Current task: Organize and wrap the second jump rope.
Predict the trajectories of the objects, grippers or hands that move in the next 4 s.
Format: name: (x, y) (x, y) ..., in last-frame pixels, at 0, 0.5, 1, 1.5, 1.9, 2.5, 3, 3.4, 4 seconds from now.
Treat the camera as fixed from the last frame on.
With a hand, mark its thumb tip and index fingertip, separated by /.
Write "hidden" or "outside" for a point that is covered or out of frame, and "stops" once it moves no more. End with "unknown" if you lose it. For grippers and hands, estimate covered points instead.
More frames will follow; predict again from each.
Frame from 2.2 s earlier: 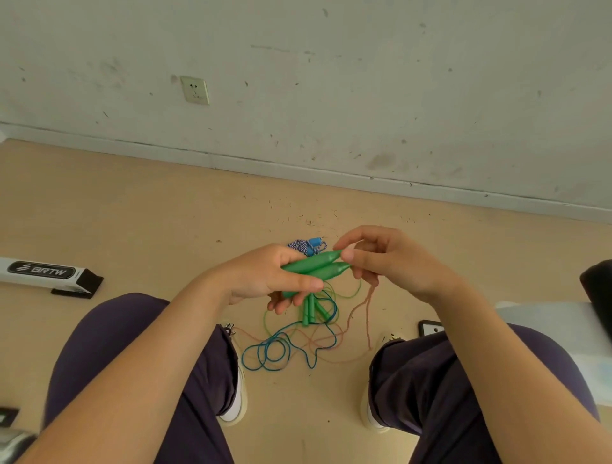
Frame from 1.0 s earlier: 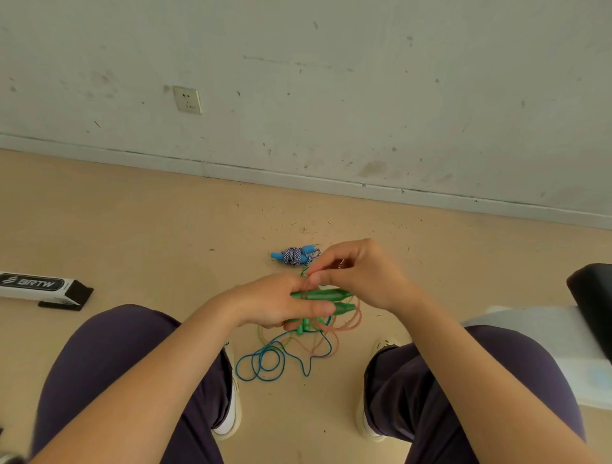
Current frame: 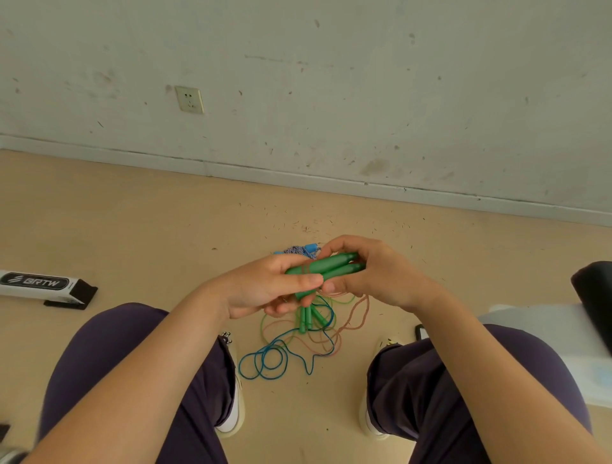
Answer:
red jump rope with green handles: (323, 269) (310, 230) (313, 235) (316, 231) (312, 228) (320, 283) (330, 295) (320, 279) (314, 237)
left hand: (322, 277)/(326, 281) (305, 237)/(300, 245) (303, 233)/(311, 224) (308, 241)/(319, 233) (310, 244)/(319, 236) (308, 289)/(311, 287) (329, 303)/(329, 303) (318, 284)/(323, 283) (310, 248)/(314, 233)
right hand: (322, 290)/(318, 263) (309, 252)/(308, 252) (319, 248)/(314, 259) (323, 246)/(314, 247) (322, 238)/(317, 261) (328, 252)/(334, 260) (320, 253)/(325, 262) (320, 257)/(320, 260) (315, 259)/(310, 253)

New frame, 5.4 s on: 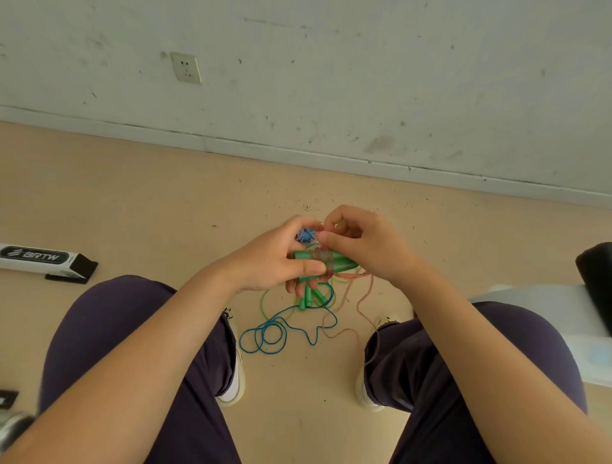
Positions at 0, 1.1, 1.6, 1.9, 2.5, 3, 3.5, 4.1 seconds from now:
red jump rope with green handles: (326, 261) (314, 213) (315, 217) (313, 210) (314, 219) (312, 209) (298, 210) (312, 267)
left hand: (320, 265)/(324, 230) (310, 222)/(304, 207) (313, 210)/(311, 216) (304, 211)/(316, 211) (308, 221)/(319, 227) (310, 223)/(316, 213) (296, 220)/(295, 215) (312, 276)/(323, 263)
right hand: (317, 235)/(323, 238) (328, 210)/(318, 239) (314, 222)/(310, 240) (315, 216)/(309, 236) (313, 227)/(323, 219) (317, 219)/(321, 224) (322, 229)/(324, 242) (313, 254)/(318, 239)

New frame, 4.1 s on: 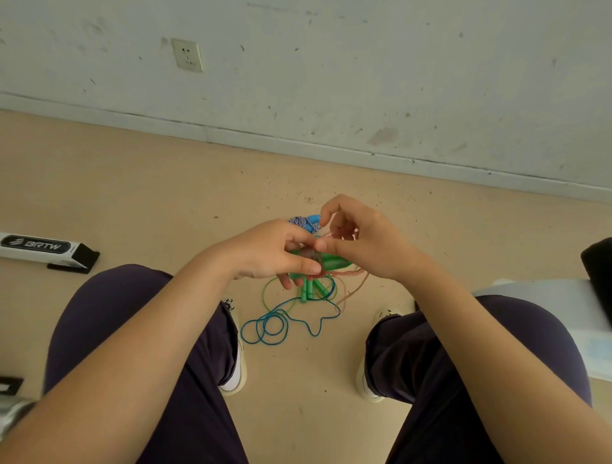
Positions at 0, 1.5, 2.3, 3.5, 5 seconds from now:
red jump rope with green handles: (316, 258) (327, 251) (316, 207) (323, 257) (326, 276)
left hand: (316, 267)/(327, 254) (327, 257)/(331, 228) (315, 218)/(317, 192) (316, 260)/(333, 214) (325, 279)/(336, 257)
right hand: (317, 244)/(323, 230) (324, 218)/(329, 227) (327, 218)/(323, 216) (319, 232)/(340, 235) (324, 242)/(338, 229)

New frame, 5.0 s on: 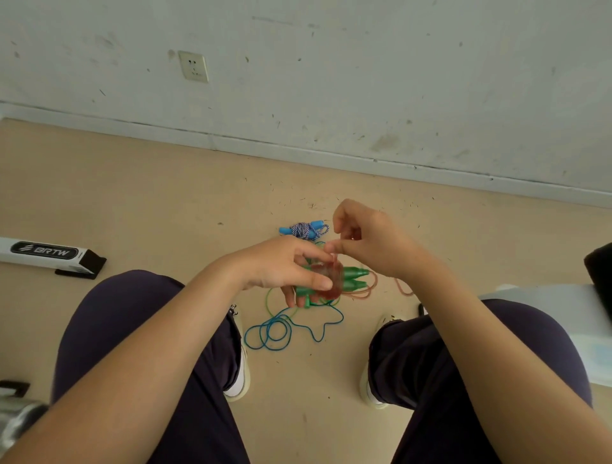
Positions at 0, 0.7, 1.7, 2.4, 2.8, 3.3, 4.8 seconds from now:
red jump rope with green handles: (328, 280) (322, 253) (306, 218) (312, 254) (310, 258) (308, 261) (300, 250)
left hand: (327, 284)/(338, 262) (327, 257)/(333, 235) (313, 225)/(304, 204) (324, 270)/(334, 243) (331, 266)/(337, 244) (330, 253)/(333, 246) (316, 239)/(310, 236)
right hand: (326, 247)/(339, 234) (329, 225)/(329, 228) (322, 230)/(321, 248) (320, 251)/(334, 249) (321, 248)/(336, 235) (323, 229)/(330, 214) (342, 254)/(336, 243)

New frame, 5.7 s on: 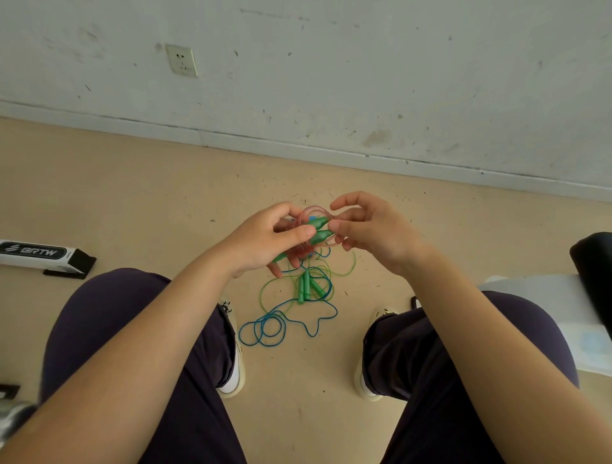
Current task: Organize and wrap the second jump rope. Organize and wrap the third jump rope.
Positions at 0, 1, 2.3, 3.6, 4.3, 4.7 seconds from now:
red jump rope with green handles: (300, 238) (300, 242) (297, 235) (295, 238) (268, 242) (266, 242)
left hand: (312, 227)/(311, 224) (315, 231)/(312, 236) (314, 228)/(318, 218) (300, 227)/(294, 228) (277, 242)/(262, 234) (299, 254)/(299, 253)
right hand: (331, 226)/(331, 210) (327, 214)/(319, 209) (328, 199)/(316, 217) (326, 220)/(325, 226) (303, 264)/(310, 261) (311, 265)/(310, 260)

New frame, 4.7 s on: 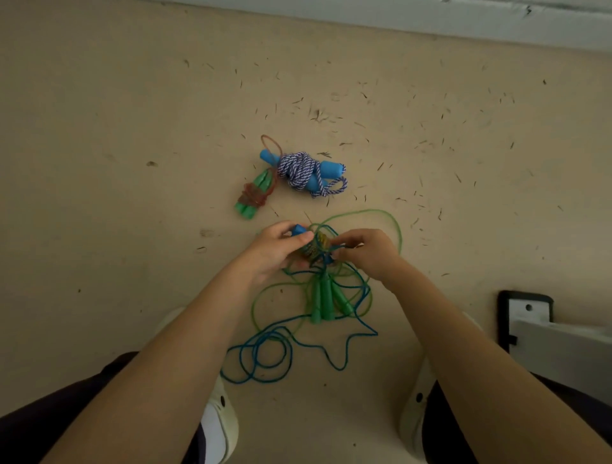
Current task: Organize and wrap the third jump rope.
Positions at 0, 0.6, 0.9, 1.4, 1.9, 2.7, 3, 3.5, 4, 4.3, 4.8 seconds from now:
yellow jump rope with blue handles: (315, 245) (303, 221) (309, 214) stops
blue jump rope with green handles: (290, 338) (295, 331) (295, 331) (322, 316) hidden hidden hidden hidden hidden hidden hidden
green jump rope with green handles: (323, 289) (323, 287) (322, 305) (337, 298) hidden hidden hidden hidden hidden hidden hidden
left hand: (310, 235)/(311, 232) (308, 216)/(289, 221) (306, 227)/(299, 237) (344, 253)/(341, 262) unknown
right hand: (333, 253)/(332, 243) (308, 251)/(334, 229) (297, 259)/(324, 266) (353, 241)/(350, 249) unknown

